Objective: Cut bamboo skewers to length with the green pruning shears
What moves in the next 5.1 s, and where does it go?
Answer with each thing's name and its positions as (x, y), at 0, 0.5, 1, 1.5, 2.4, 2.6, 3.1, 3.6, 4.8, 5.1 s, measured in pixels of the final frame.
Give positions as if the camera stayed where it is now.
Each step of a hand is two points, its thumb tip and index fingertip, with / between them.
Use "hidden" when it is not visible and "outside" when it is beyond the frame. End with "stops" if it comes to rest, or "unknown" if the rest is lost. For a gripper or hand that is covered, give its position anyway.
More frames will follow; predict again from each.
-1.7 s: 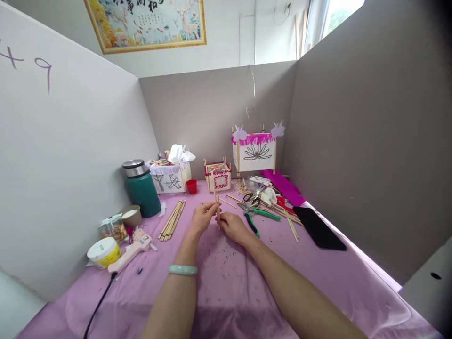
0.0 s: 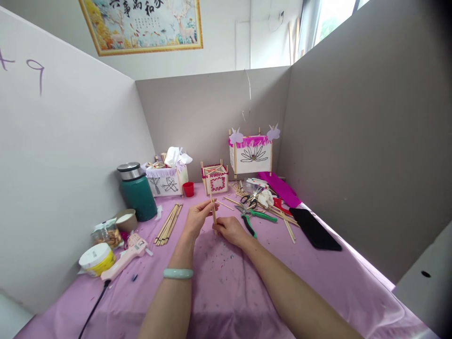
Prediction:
green pruning shears: (251, 217) (251, 217) (251, 217) (248, 216) (247, 206) (240, 206) (235, 206) (231, 205) stops
right hand: (215, 225)/(214, 230) (214, 226)/(214, 230) (215, 226)/(214, 230) (238, 221)/(249, 208) (243, 210)/(244, 193) (239, 216)/(235, 198) (245, 218)/(234, 203) (241, 216)/(231, 203) (243, 206)/(225, 199) (243, 205)/(224, 199)

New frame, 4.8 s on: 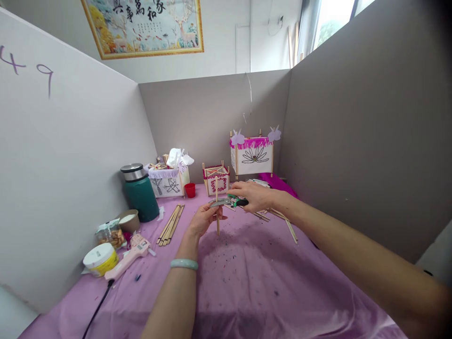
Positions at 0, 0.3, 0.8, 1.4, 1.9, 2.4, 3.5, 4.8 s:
green pruning shears: (232, 202) (232, 202) (231, 216) (231, 217) (231, 219) (228, 216) (235, 217) (233, 216)
left hand: (220, 206)/(222, 208) (219, 205)/(222, 207) (218, 210)/(216, 211) (216, 207)/(216, 216) stops
right hand: (245, 206)/(227, 200) (245, 206)/(226, 199) (233, 225)/(231, 223) (232, 225)/(232, 224) (233, 230)/(232, 225) (229, 226)/(229, 224) (237, 229)/(231, 224) (234, 227)/(227, 222)

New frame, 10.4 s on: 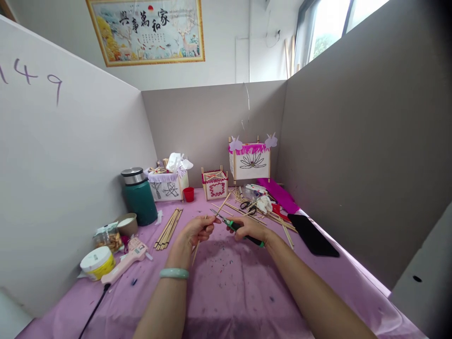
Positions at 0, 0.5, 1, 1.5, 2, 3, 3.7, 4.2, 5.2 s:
pair of bamboo skewers: (211, 222) (211, 212) (210, 220) (212, 213) (211, 216) (212, 213) (211, 223) (212, 213) (212, 215)
left hand: (216, 217)/(219, 222) (213, 214)/(213, 214) (215, 217)/(218, 222) (214, 215)/(214, 215) (215, 214)/(215, 224) (214, 214)/(214, 215) (217, 218)/(219, 221) (213, 215)/(214, 218) (214, 216)/(215, 217)
right hand: (238, 237)/(222, 226) (229, 229)/(227, 228) (235, 235)/(223, 228) (231, 230)/(228, 227) (232, 232)/(228, 229) (229, 229)/(227, 227) (236, 235)/(224, 226) (229, 229)/(228, 227) (231, 230)/(228, 228)

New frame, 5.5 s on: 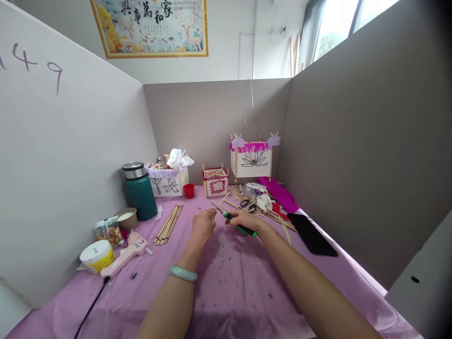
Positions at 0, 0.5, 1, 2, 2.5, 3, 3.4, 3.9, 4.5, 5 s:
green pruning shears: (230, 217) (232, 219) (241, 223) (250, 225) (250, 225) (250, 225) (250, 225) (244, 223) (242, 216) (243, 216)
pair of bamboo skewers: (213, 211) (212, 215) (209, 212) (219, 223) (219, 224) (219, 221) (210, 212) (209, 223) (210, 225) (213, 220)
left hand: (215, 211)/(216, 218) (217, 212)/(219, 217) (212, 208)/(213, 211) (224, 221)/(222, 225) (226, 221)/(222, 227) (225, 217)/(224, 223) (216, 203)/(216, 208) (215, 203)/(216, 207) (216, 204)/(214, 210) (215, 205)/(220, 205)
right hand: (231, 227)/(228, 225) (233, 230)/(229, 226) (234, 229)/(241, 220) (228, 220)/(232, 219) (229, 221)/(233, 222) (230, 217)/(234, 221) (239, 212)/(243, 207) (240, 230)/(242, 218) (239, 217)/(234, 213) (238, 218)/(233, 212)

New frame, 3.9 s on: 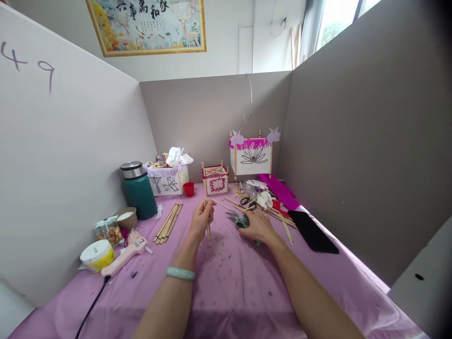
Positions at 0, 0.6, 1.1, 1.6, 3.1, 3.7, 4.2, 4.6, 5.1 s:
green pruning shears: (242, 221) (239, 215) (240, 215) (239, 215) (236, 214) (235, 215) (233, 218) (235, 215) (236, 215)
right hand: (240, 227)/(242, 216) (239, 215)/(234, 211) (238, 216)/(232, 210) (237, 216)/(231, 210) (235, 219)/(229, 212) (234, 219)/(228, 213) (234, 224)/(225, 217) (237, 220)/(231, 214) (236, 220)/(229, 213)

